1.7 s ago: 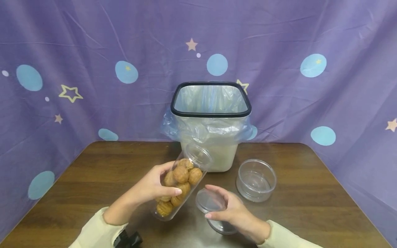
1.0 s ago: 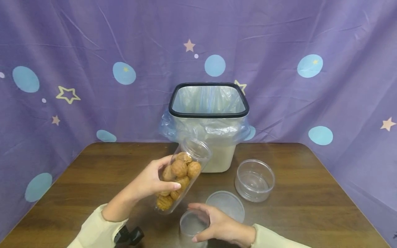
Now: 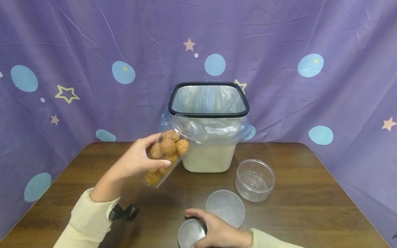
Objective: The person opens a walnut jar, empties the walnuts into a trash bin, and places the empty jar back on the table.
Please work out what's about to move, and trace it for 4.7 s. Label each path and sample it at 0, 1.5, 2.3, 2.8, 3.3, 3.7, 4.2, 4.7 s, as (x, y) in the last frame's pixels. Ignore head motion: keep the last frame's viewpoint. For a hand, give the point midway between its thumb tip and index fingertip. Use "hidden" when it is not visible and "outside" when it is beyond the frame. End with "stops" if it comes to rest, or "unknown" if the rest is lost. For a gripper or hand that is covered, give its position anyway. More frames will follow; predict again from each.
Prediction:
tall clear plastic jar: (171, 151) (156, 129) (146, 109) (151, 102) (155, 96) (156, 93) (159, 90) (162, 85)
bunch of walnuts: (166, 154) (151, 131) (142, 109) (148, 103) (154, 96) (156, 93) (159, 90) (162, 85)
left hand: (166, 149) (153, 126) (143, 106) (148, 103) (152, 97) (154, 94) (157, 91) (160, 88)
right hand: (183, 229) (237, 139) (246, 105) (235, 97) (232, 96) (232, 96) stops

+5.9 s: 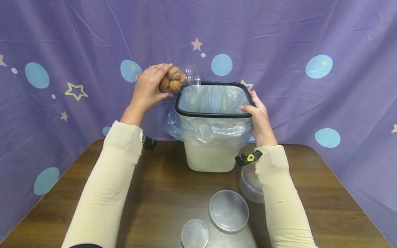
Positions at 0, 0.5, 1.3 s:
bunch of walnuts: (172, 79) (179, 84) (178, 84)

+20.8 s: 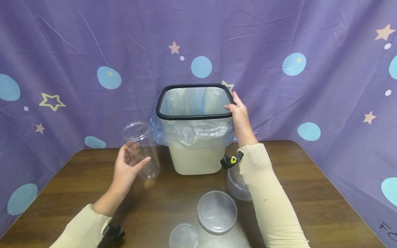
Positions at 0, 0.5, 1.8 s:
tall clear plastic jar: (142, 150) (144, 159) (150, 168)
left hand: (137, 150) (139, 158) (142, 170)

